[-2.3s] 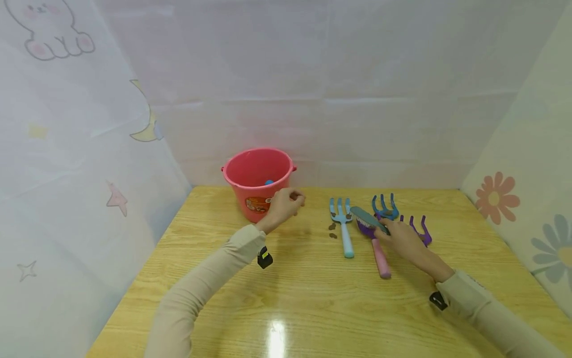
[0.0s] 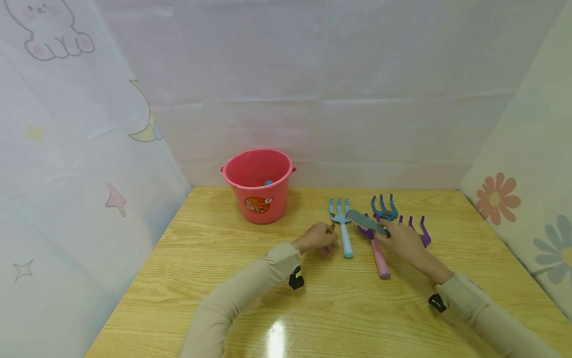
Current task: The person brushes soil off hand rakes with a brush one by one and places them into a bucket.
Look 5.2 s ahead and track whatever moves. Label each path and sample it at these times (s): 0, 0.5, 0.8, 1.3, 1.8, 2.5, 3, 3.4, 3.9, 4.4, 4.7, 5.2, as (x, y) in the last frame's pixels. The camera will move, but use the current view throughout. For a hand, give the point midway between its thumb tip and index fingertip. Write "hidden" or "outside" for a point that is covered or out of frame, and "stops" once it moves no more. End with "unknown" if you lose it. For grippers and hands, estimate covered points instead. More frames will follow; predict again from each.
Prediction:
light blue hand rake: (343, 228) (343, 228) (343, 228) (343, 228) (343, 228) (344, 228) (341, 225) (339, 224) (338, 226) (337, 228) (335, 229) (332, 225)
left hand: (344, 240) (351, 247) (352, 249) (353, 251) (353, 251) (354, 249) (351, 242) (350, 237) (348, 240) (345, 240) stops

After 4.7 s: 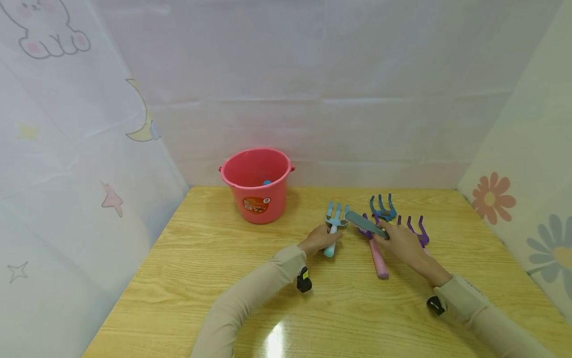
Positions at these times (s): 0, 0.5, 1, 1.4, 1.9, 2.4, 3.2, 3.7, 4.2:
gray-blue brush: (367, 225) (366, 223) (363, 221) (353, 219) (348, 222) (350, 222) (351, 222) (349, 222) (347, 220)
light blue hand rake: (333, 229) (330, 225) (325, 225) (322, 225) (317, 225) stops
left hand: (344, 239) (340, 238) (338, 236) (332, 236) (328, 235) stops
right hand: (382, 231) (380, 231) (375, 227) (364, 225) (361, 228) (362, 228) (363, 227) (362, 229) (358, 225)

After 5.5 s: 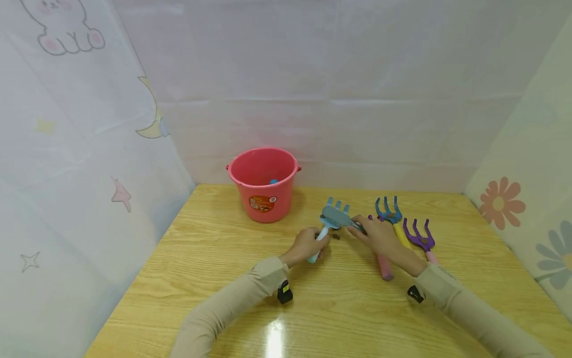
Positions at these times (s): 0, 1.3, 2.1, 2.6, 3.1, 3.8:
gray-blue brush: (345, 220) (347, 221) (354, 220) (358, 224) stops
light blue hand rake: (325, 230) (323, 230) (315, 217) (313, 202) (311, 190) (292, 173)
left hand: (335, 242) (333, 242) (324, 228) (323, 215) (319, 202) (299, 181)
right hand: (357, 226) (359, 226) (367, 226) (370, 229) stops

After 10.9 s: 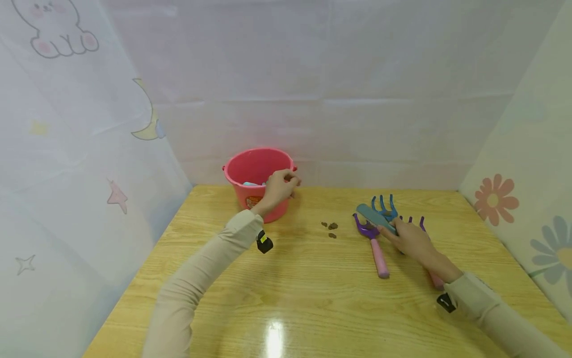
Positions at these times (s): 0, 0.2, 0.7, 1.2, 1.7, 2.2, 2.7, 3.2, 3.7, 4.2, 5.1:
left hand: (306, 180) (309, 184) (315, 194) (320, 206) (326, 215) (335, 225) (348, 236) (360, 244) (376, 257) (380, 259) (384, 260)

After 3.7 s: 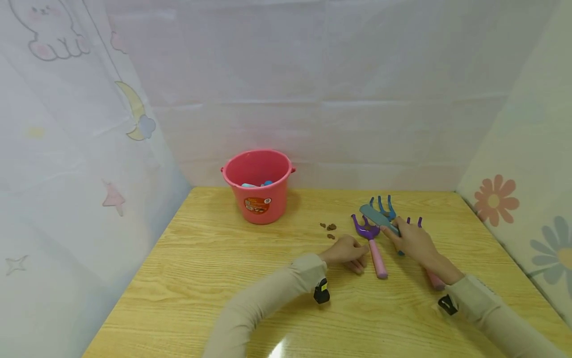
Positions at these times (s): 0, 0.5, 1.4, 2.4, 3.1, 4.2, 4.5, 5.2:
purple hand rake with pink handle: (374, 247) (374, 247) (374, 247) (370, 245) (370, 245) (356, 241) (354, 239) (343, 233)
left hand: (374, 258) (378, 259) (382, 260) (380, 262) (381, 259) (365, 251) (362, 248) (354, 243)

